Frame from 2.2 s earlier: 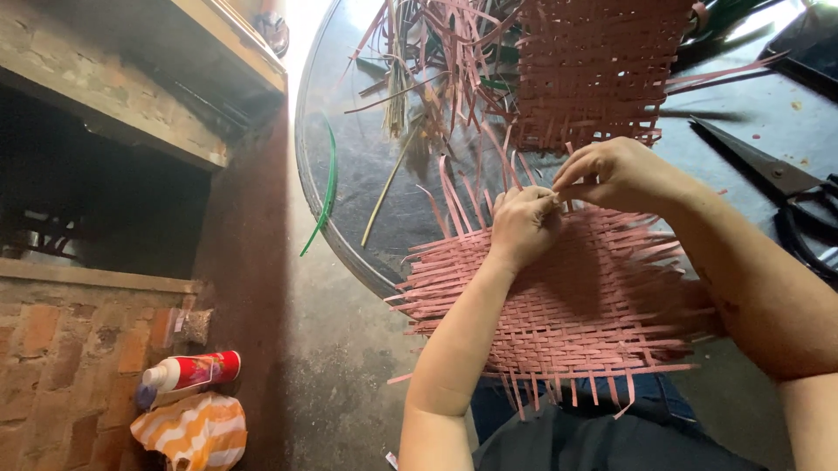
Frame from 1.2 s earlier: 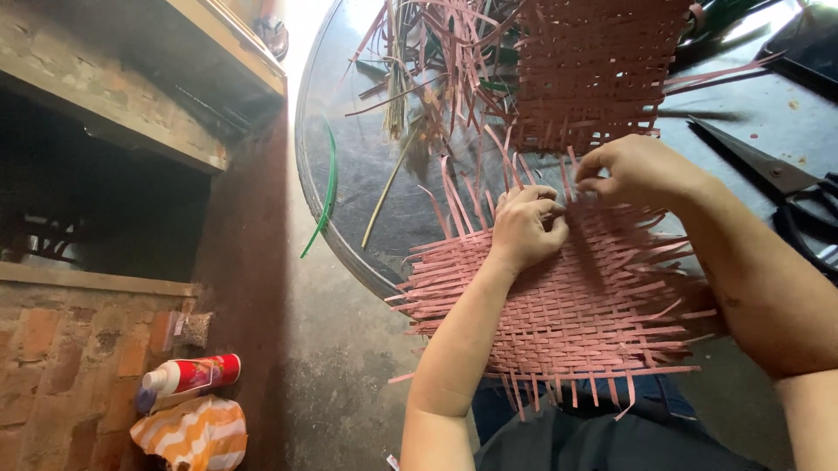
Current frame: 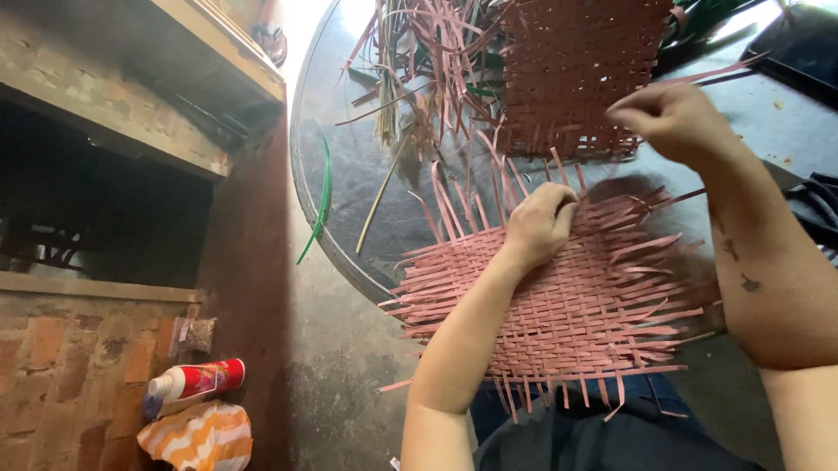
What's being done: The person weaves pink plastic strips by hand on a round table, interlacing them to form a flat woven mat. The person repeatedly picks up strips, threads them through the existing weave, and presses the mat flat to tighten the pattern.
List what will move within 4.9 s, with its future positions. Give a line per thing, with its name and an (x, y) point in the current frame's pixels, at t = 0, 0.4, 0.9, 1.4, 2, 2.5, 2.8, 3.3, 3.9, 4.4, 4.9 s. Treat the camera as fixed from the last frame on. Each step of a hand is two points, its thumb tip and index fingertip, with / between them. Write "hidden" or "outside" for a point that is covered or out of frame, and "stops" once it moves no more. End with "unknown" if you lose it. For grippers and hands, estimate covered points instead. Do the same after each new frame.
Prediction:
partly woven pink mat: (550, 296) (549, 295) (548, 294) (546, 295) (551, 299) (543, 293) (539, 294) (525, 275) stops
left hand: (573, 204)/(575, 205) (585, 210)/(588, 187) (568, 198)/(572, 198) (577, 194)/(581, 189) (574, 210)/(582, 198) (564, 209)/(574, 201) (532, 250)/(514, 220) (514, 233)/(484, 201) (513, 237)/(487, 202) (512, 238)/(480, 204) (514, 238)/(485, 209)
right hand: (614, 117)/(608, 113) (595, 156)/(592, 156) (576, 169)/(565, 170) (588, 197)/(580, 200) (603, 184)/(604, 189) (600, 190)/(604, 201) (590, 159)/(593, 159) (533, 229)/(524, 197) (526, 221)/(520, 184) (523, 222)/(517, 192) (524, 219)/(522, 199)

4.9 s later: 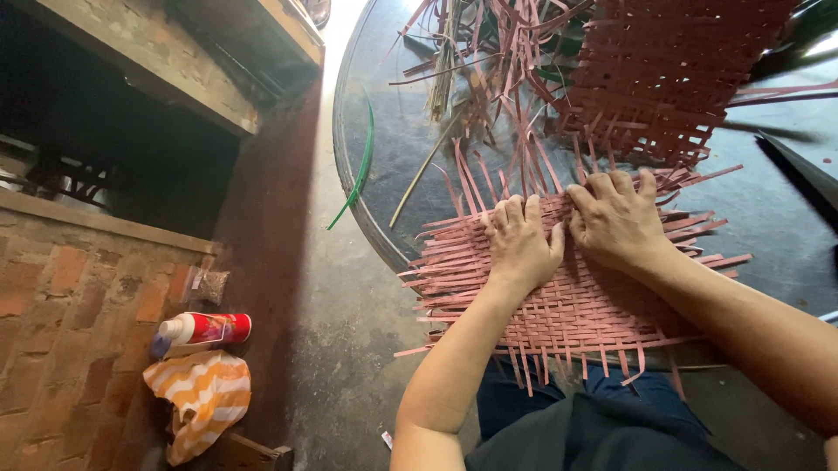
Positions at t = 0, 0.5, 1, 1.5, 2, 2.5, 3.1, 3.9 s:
left hand: (560, 233)/(534, 199) (564, 232)/(535, 200) (547, 237)/(520, 201) (534, 239)/(500, 207) (534, 237)/(512, 209) (584, 283)/(548, 235) (613, 328)/(593, 265) (544, 263)/(532, 220)
right hand: (574, 214)/(576, 194) (577, 215)/(574, 195) (572, 221)/(562, 193) (570, 224)/(561, 186) (567, 226)/(551, 192) (569, 222)/(554, 191) (571, 233)/(563, 188) (574, 354)/(547, 257)

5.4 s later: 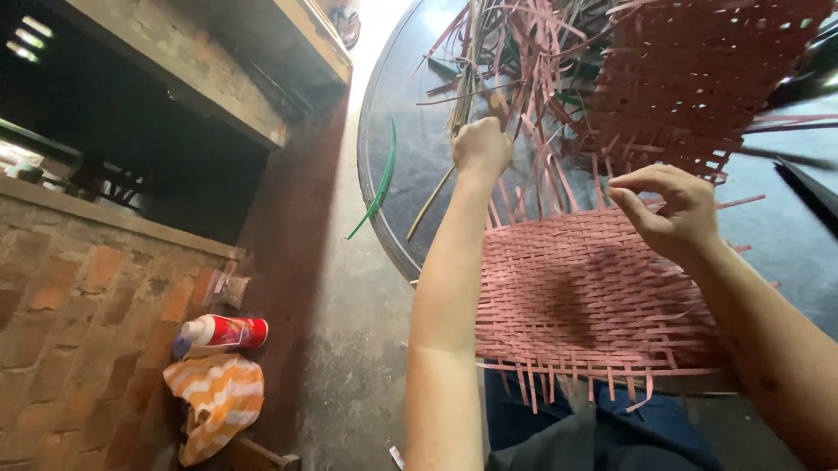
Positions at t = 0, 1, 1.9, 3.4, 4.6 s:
pink plastic strip: (511, 115) (521, 125) (456, 154) (489, 214) (619, 153)
left hand: (498, 140)/(496, 145) (513, 134)/(513, 145) (431, 117)/(433, 114) (402, 204)/(415, 196) (634, 213)/(621, 184)
right hand: (611, 189)/(612, 188) (631, 173)/(633, 172) (628, 174)/(628, 173) (609, 237)/(602, 230) (649, 177)/(640, 165)

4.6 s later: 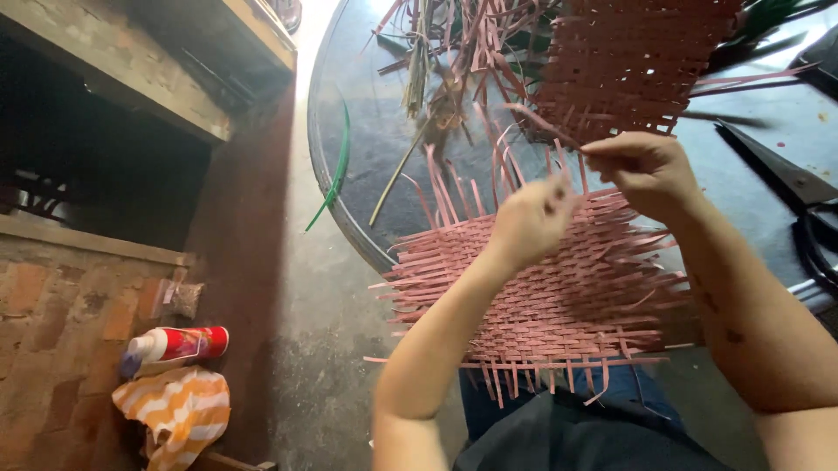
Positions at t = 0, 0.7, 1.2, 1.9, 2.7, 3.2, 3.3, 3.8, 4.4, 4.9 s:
pink plastic strip: (566, 140) (497, 125) (476, 154) (506, 106) (585, 148) (580, 154) (599, 151) (595, 156) (582, 157) (575, 177)
left hand: (583, 201)/(569, 171) (453, 88)/(476, 90) (330, 97)/(345, 82) (433, 87)/(434, 67) (558, 154)/(566, 152) (545, 155)/(550, 151) (546, 154)/(535, 127) (571, 182)/(558, 194) (559, 197)/(576, 180) (564, 198)/(573, 182)
right hand: (595, 163)/(586, 151) (589, 173)/(584, 172) (576, 190)/(573, 193) (624, 164)/(618, 169) (619, 141)/(616, 154) (608, 162)/(604, 155) (614, 156)/(613, 151) (609, 163)/(608, 169) (587, 160)/(590, 165) (595, 181)/(580, 181)

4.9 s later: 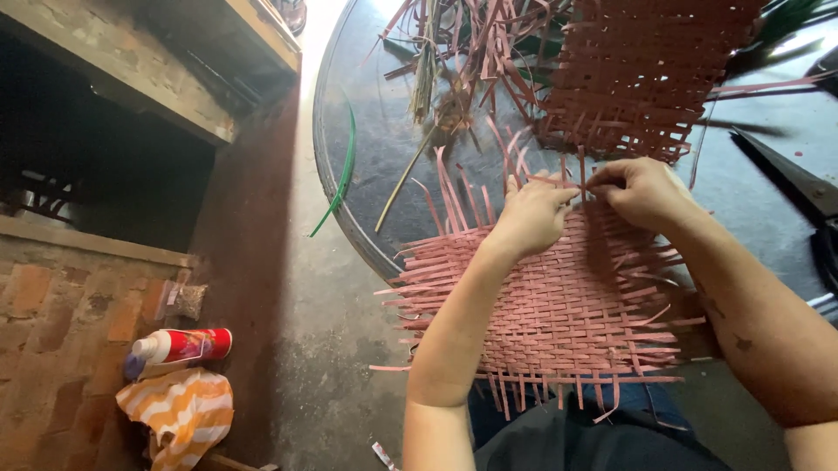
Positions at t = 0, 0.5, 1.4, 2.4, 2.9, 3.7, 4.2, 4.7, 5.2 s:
pink plastic strip: (581, 186) (570, 196) (570, 194) (562, 196) (562, 207) (561, 201) stops
left hand: (570, 208)/(580, 191) (531, 207)/(528, 205) (556, 209)/(531, 219) (525, 204)/(530, 202) (517, 210)/(526, 202) (519, 206)/(521, 208) (512, 199)/(521, 190) (519, 211)/(516, 184) (520, 199)/(519, 200)

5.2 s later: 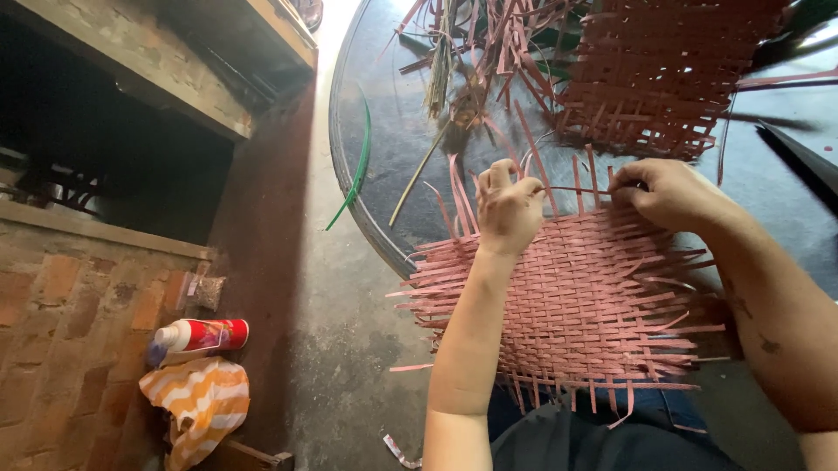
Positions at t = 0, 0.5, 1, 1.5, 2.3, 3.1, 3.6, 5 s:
partly woven pink mat: (558, 298) (558, 297) (560, 302) (561, 294) (586, 281) (580, 287) stops
pink plastic strip: (583, 190) (583, 186) (581, 204) (578, 208) (574, 194) (561, 203) (564, 196) (550, 204)
left hand: (540, 192)/(539, 193) (528, 195)/(532, 204) (526, 213)/(521, 214) (541, 211)/(540, 219) (565, 206)/(575, 202) (545, 201)/(558, 195) (557, 169)/(562, 180) (537, 184)/(530, 205)
right hand: (623, 195)/(613, 197) (622, 191)/(612, 196) (628, 201)/(620, 201) (626, 191)/(624, 172) (582, 193)/(577, 189) (578, 207)/(567, 203) (584, 201)/(576, 197) (564, 210)/(558, 194)

